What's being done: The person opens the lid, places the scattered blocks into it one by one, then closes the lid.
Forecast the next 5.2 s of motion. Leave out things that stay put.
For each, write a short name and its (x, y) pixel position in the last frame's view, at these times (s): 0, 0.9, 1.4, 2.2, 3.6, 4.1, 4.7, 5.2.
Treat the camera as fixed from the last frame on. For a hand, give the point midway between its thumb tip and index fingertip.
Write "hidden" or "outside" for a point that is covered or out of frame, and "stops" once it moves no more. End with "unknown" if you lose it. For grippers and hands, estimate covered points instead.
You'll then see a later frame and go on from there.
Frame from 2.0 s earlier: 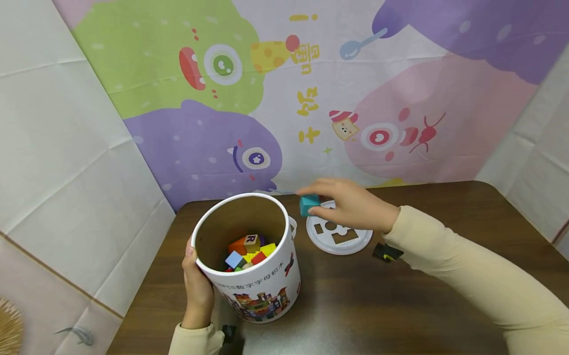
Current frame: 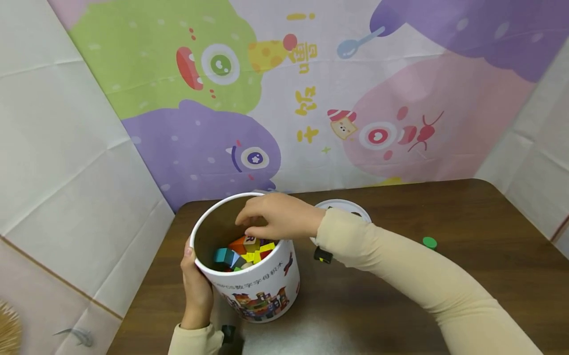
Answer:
green cylinder block: (429, 243) (428, 244) (428, 245) (427, 246) (346, 193) (287, 206) (247, 219) (234, 234)
right hand: (244, 226) (391, 225) (417, 241) (415, 240) (339, 192) (281, 203) (243, 216) (232, 232)

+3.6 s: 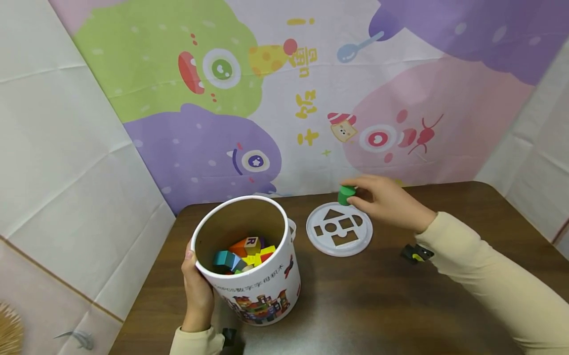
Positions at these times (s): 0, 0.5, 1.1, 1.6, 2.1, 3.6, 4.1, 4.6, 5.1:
green cylinder block: (346, 195) (287, 209) (247, 222) (235, 237) (247, 258) stops
right hand: (339, 194) (281, 205) (244, 219) (232, 234) (236, 242) (349, 206) (365, 216) (365, 221) (366, 220)

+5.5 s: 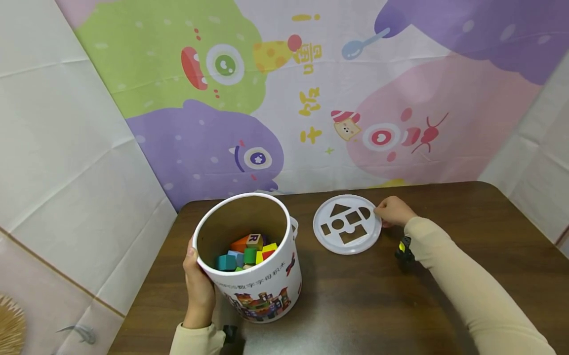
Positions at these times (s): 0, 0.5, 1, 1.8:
white shape-sorter lid: (347, 224) (346, 214) (329, 196) (288, 180)
left hand: (201, 232) (201, 232) (201, 229) (201, 199)
right hand: (369, 212) (364, 196) (354, 178) (314, 175)

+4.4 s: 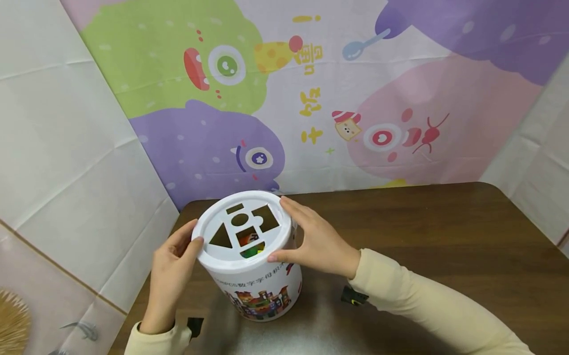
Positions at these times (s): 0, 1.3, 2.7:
left hand: (202, 226) (202, 229) (202, 242)
right hand: (273, 225) (274, 231) (294, 228)

